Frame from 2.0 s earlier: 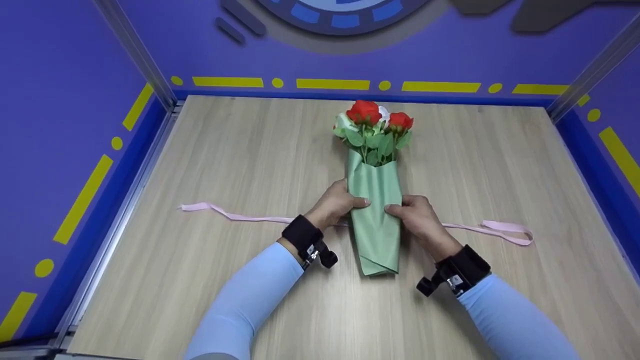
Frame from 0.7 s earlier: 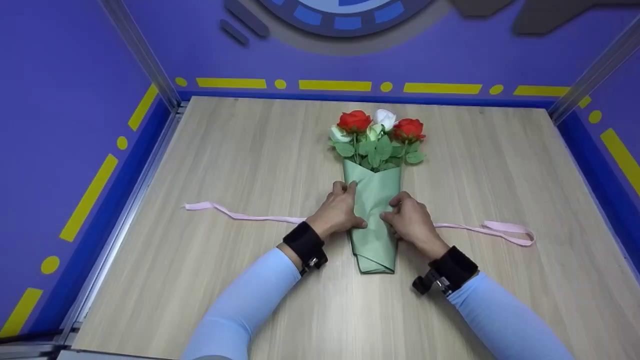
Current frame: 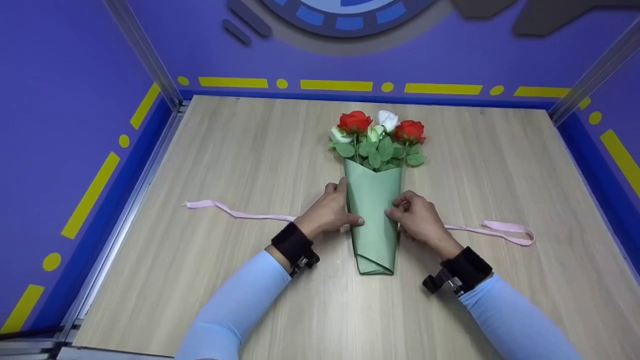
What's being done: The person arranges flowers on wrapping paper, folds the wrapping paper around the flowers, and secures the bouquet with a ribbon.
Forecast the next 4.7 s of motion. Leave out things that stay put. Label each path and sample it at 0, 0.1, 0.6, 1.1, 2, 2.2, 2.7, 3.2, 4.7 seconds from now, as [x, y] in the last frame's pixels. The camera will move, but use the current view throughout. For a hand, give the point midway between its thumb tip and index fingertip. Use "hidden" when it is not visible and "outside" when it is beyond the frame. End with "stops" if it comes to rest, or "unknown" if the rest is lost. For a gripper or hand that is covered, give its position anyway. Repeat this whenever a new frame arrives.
pink ribbon: [344, 227] [344, 227] [342, 223] [342, 214] [341, 203] [341, 203] [341, 206] [376, 181] [373, 183]
left hand: [357, 202] [351, 205] [307, 229] [297, 213] [279, 177] [277, 173] [330, 164] [379, 182] [369, 167]
right hand: [395, 212] [402, 210] [430, 230] [435, 221] [459, 211] [464, 197] [428, 176] [385, 183] [383, 192]

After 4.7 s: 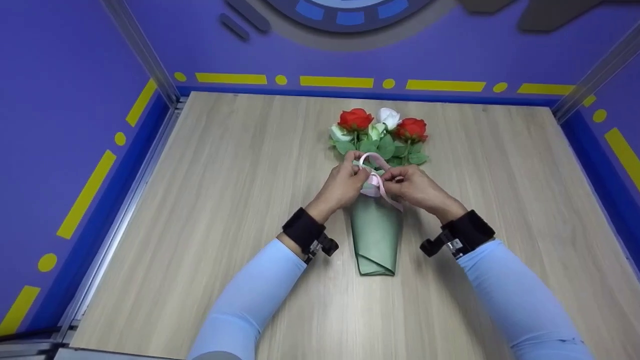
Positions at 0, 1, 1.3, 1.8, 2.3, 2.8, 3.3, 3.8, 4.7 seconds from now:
pink ribbon: [374, 183] [380, 183] [377, 185] [378, 189] [375, 187] [375, 209] [375, 207] [376, 206] [377, 217]
left hand: [370, 166] [377, 191] [370, 192] [353, 190] [340, 191] [315, 216] [300, 221] [355, 214] [350, 222]
right hand: [384, 191] [391, 195] [393, 196] [399, 200] [413, 194] [437, 212] [445, 221] [408, 219] [410, 222]

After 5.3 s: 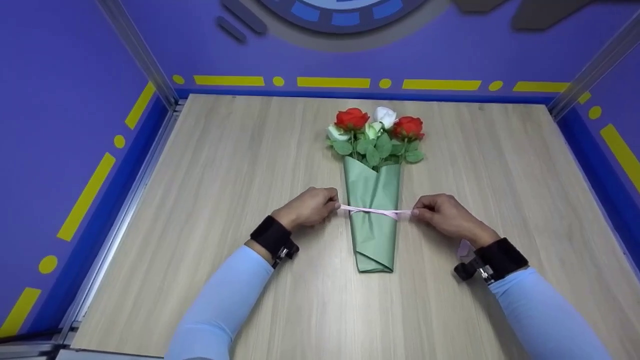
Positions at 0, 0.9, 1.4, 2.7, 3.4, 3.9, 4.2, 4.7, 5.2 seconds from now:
left hand: [342, 211] [348, 214] [333, 213] [300, 215] [324, 213] [339, 206] [337, 210] [331, 215] [331, 196]
right hand: [416, 220] [405, 215] [413, 215] [443, 216] [421, 208] [413, 212] [417, 214] [436, 210] [425, 177]

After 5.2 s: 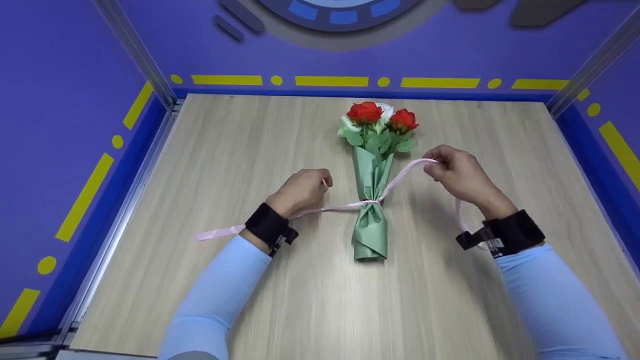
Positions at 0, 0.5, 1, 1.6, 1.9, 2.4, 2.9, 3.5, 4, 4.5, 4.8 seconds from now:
pink ribbon: [371, 202] [370, 202] [370, 202] [362, 197] [348, 198] [353, 178] [354, 180] [357, 197] [365, 197] [367, 198] [372, 192]
left hand: [332, 190] [377, 173] [370, 167] [341, 164] [340, 162] [333, 155] [323, 147] [323, 209] [342, 193] [372, 188] [373, 194]
right hand: [427, 168] [389, 160] [387, 158] [370, 188] [356, 199] [348, 211] [352, 213] [364, 202] [376, 180] [378, 190] [352, 218]

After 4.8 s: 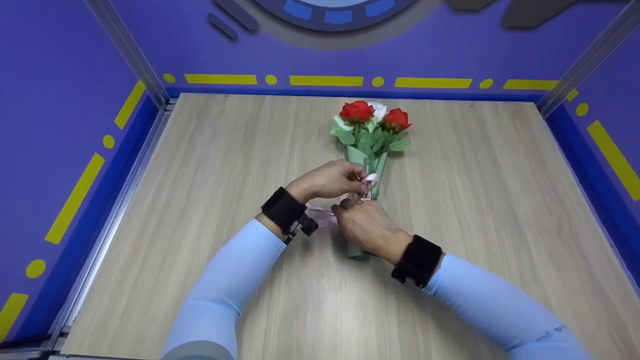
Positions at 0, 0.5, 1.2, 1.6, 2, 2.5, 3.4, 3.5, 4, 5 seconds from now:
pink ribbon: [367, 191] [370, 190] [367, 199] [370, 197] [370, 200] [370, 201] [370, 203] [370, 202] [372, 204] [372, 191]
left hand: [368, 193] [366, 195] [359, 202] [364, 196] [365, 198] [359, 206] [367, 197] [367, 198] [367, 199] [374, 194]
right hand: [347, 217] [349, 214] [375, 201] [386, 193] [386, 203] [397, 210] [394, 204] [394, 205] [392, 209] [379, 202]

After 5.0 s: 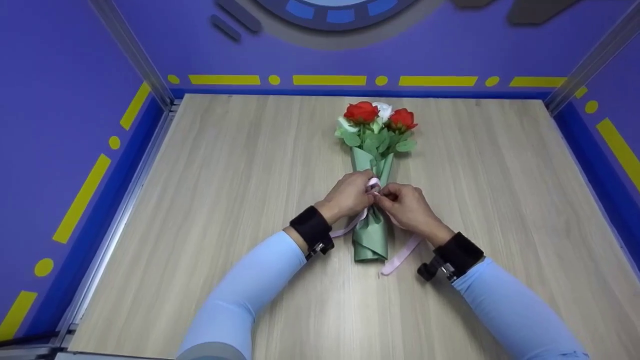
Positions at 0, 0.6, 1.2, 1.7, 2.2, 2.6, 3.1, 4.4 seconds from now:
right hand: [380, 203] [384, 201] [384, 201] [385, 198] [385, 199] [381, 202] [392, 190] unknown

